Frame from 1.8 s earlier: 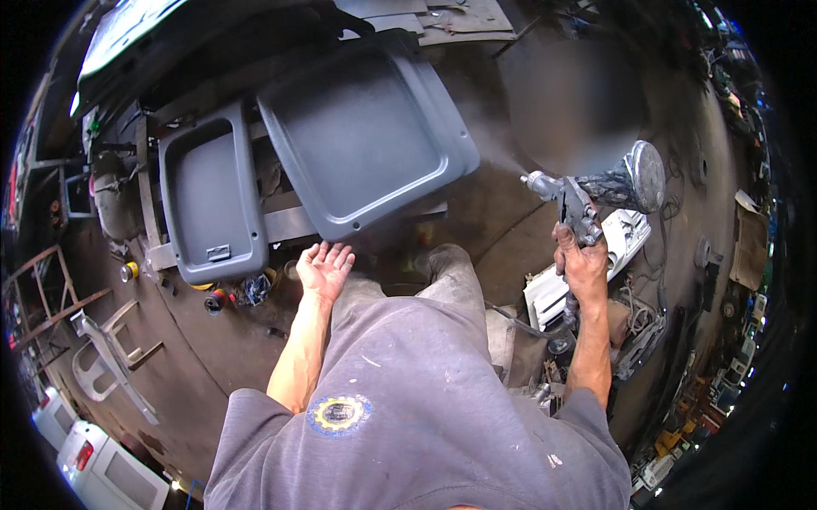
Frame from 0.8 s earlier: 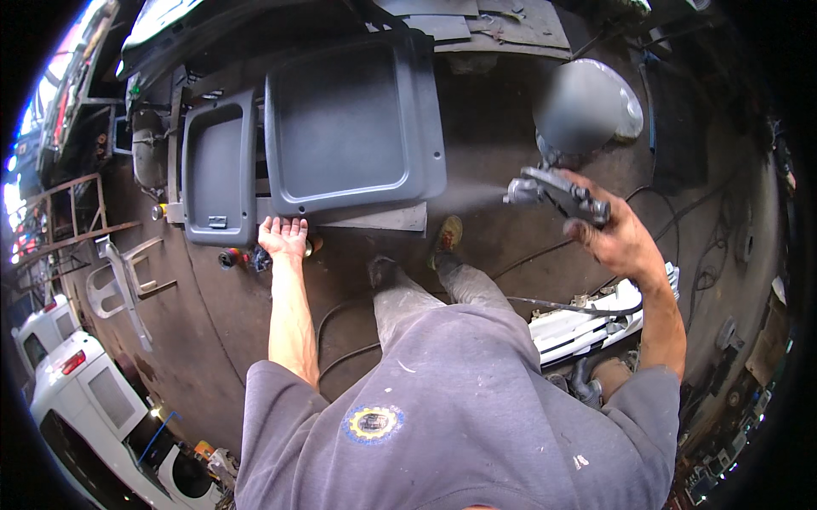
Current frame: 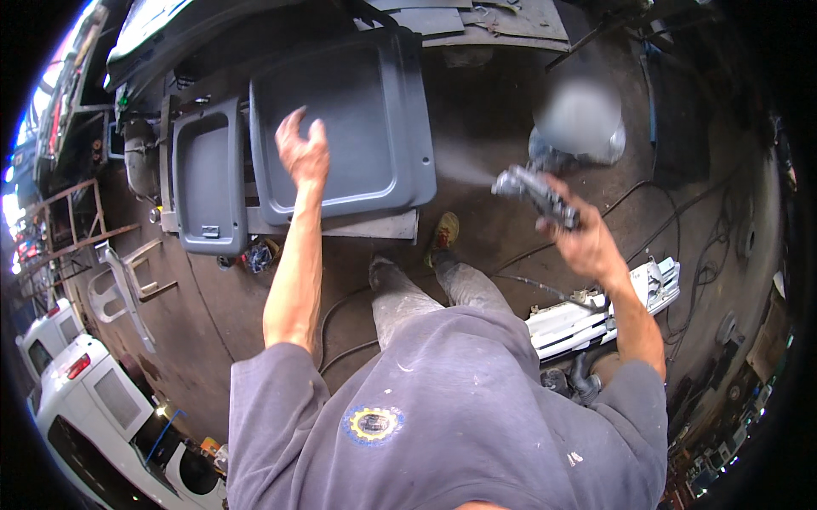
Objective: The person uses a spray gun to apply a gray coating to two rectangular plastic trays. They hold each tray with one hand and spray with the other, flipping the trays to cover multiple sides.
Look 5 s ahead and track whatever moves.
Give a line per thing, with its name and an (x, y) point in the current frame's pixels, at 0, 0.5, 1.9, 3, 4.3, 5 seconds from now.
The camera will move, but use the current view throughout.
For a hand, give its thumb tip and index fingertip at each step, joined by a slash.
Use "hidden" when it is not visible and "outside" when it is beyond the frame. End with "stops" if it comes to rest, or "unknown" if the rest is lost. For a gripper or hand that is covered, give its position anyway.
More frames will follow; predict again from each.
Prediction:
metal spray gun with paint cup: (549, 185) (548, 260) (519, 291) (324, 142) (350, 143) (366, 192)
left hand: (316, 124)/(303, 111) (424, 102)/(406, 75) (265, 241)/(273, 248) (249, 114)/(280, 119) (286, 114)/(297, 113) (265, 100)/(279, 110)
right hand: (540, 222)/(539, 174) (529, 299)/(533, 266) (505, 334)/(512, 292) (297, 193)/(332, 133) (311, 180)/(366, 133) (326, 230)/(375, 186)

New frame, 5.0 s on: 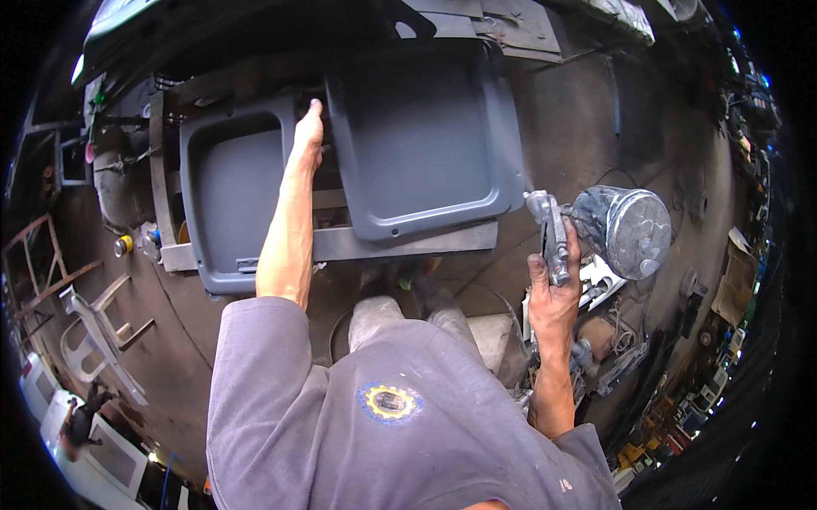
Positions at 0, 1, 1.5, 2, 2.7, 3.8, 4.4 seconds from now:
metal spray gun with paint cup: (569, 227) (530, 306) (534, 322) (418, 352) (335, 324) (284, 198) (341, 159)
left hand: (315, 99)/(318, 112) (375, 357)/(373, 354) (375, 370)/(369, 366) (349, 356)/(337, 348) (309, 291)/(295, 265) (261, 245)/(233, 229) (282, 141)/(257, 119)
right hand: (530, 257)/(565, 220) (498, 345)/(520, 302) (503, 346)/(525, 315) (407, 378)/(407, 356) (329, 353)/(330, 317) (275, 240)/(281, 195) (338, 193)/(346, 194)

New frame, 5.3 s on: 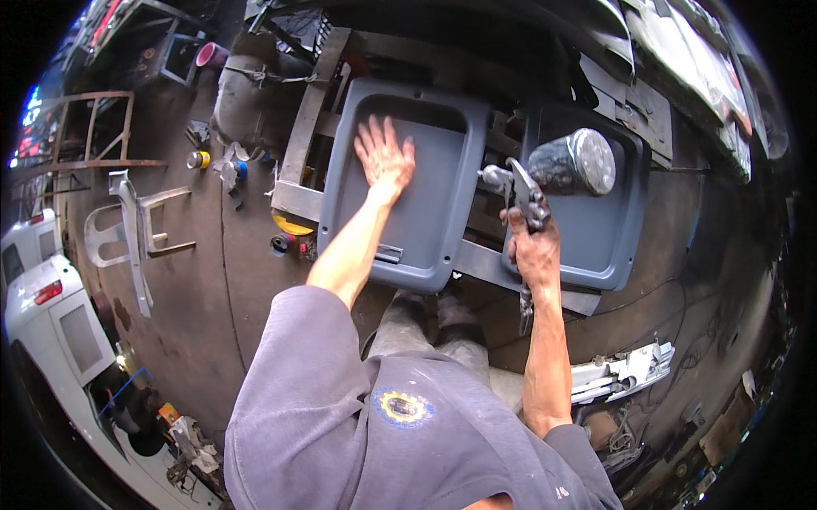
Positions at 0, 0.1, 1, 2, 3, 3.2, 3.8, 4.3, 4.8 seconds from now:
metal spray gun with paint cup: (536, 185) (538, 201) (521, 185) (569, 93) (537, 26) outside (605, 11) (501, 59) (581, 145)
left hand: (410, 141)/(385, 118) (406, 172)/(376, 151) (509, 295)/(524, 294) (550, 239)/(561, 229) (379, 254)/(375, 265) (381, 253)/(380, 256) (382, 254)/(383, 256) (381, 252)/(383, 256) (389, 277)/(365, 283)
right hand: (509, 209)/(523, 187) (510, 226)/(528, 199) (481, 234)/(495, 208) (548, 127)/(541, 142) (509, 42)/(535, 53) (420, 6)/(453, 17) (585, 13)/(611, 66) (476, 98)/(493, 64) (549, 192)/(575, 143)

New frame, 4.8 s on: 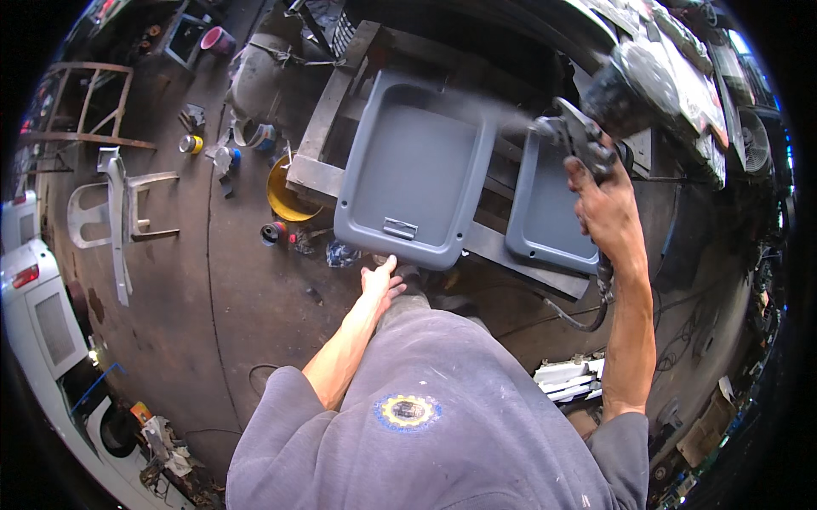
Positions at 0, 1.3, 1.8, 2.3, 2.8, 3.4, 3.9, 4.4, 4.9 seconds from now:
metal spray gun with paint cup: (590, 127) (478, 295) (411, 313) (430, 264) (362, 148) (281, 151) (263, 130) (263, 261) (393, 316)
left hand: (394, 258)/(366, 268) (432, 350)/(452, 337) (408, 385)/(427, 383) (415, 341)/(433, 340) (287, 273)/(296, 260) (263, 290)/(266, 284) (245, 281)/(247, 274) (257, 261)/(262, 253) (250, 263)/(253, 254)
right hand: (569, 157)/(583, 128) (429, 314)/(476, 274) (367, 329)/(415, 296) (376, 281)/(430, 240) (322, 179)/(370, 134) (270, 202)/(285, 160) (264, 170)/(268, 135) (270, 307)/(270, 272) (355, 324)/(396, 308)

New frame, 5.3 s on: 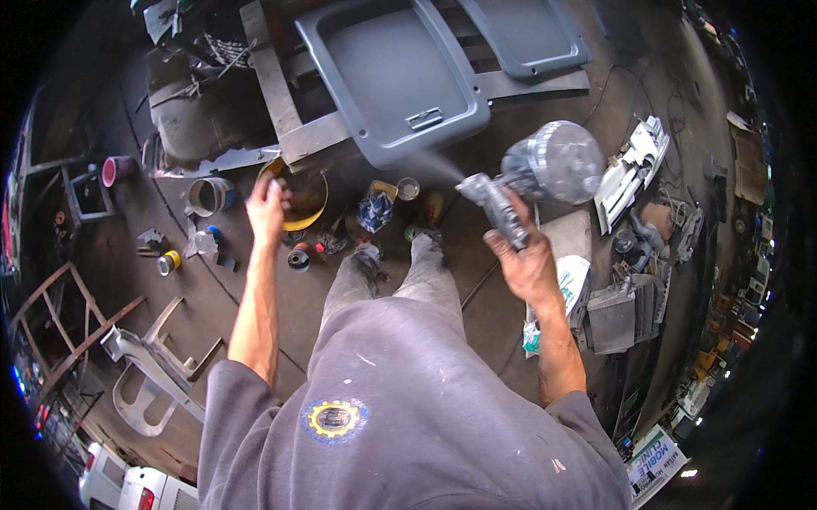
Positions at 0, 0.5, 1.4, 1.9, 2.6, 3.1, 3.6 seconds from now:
metal spray gun with paint cup: (513, 194) (544, 180) (570, 89) outside (583, 74) (507, 33) (522, 13)
left hand: (276, 182)/(272, 173) (266, 55)/(274, 71) (260, 25)/(276, 36) outside outside/(319, 3) outside/(273, 1) (262, 141)/(277, 138)
right hand: (486, 234)/(505, 188) (526, 222)/(537, 179) (587, 131)/(564, 91) outside/(536, 4) (597, 96)/(578, 82) (502, 67)/(498, 29) (499, 35)/(512, 9)

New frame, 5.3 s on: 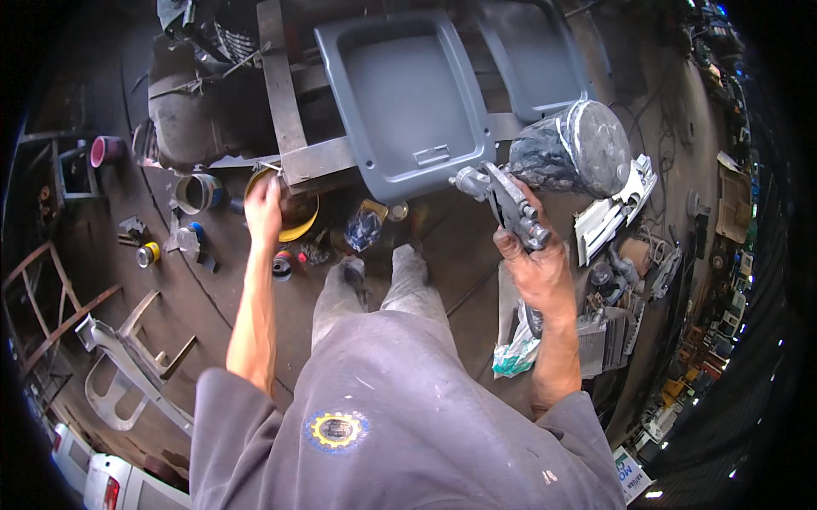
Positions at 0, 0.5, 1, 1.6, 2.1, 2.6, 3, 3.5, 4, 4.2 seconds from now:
metal spray gun with paint cup: (523, 189) (566, 156) (511, 91) (567, 116) (575, 192) (565, 209) (563, 215) (558, 209) (555, 148) (553, 138)
small gray plastic tray with latch: (403, 102) (403, 102) (408, 82) (398, 98) stops
left hand: (278, 186)/(281, 182) (284, 36)/(306, 52) (278, 17)/(325, 14) (291, 15)/(314, 35) (418, 152)/(420, 136) (423, 161)/(417, 142) (427, 185)/(437, 133) (423, 182)/(434, 126) (419, 180)/(430, 134) (422, 180)/(430, 147)
right hand: (498, 233)/(513, 180) (550, 193)/(555, 154) (514, 127)/(502, 102) (559, 151)/(557, 114) (568, 216)/(561, 201) (558, 231)/(554, 208) (551, 238)/(549, 214) (549, 232)/(545, 208) (551, 161)/(537, 160) (539, 154)/(537, 138)

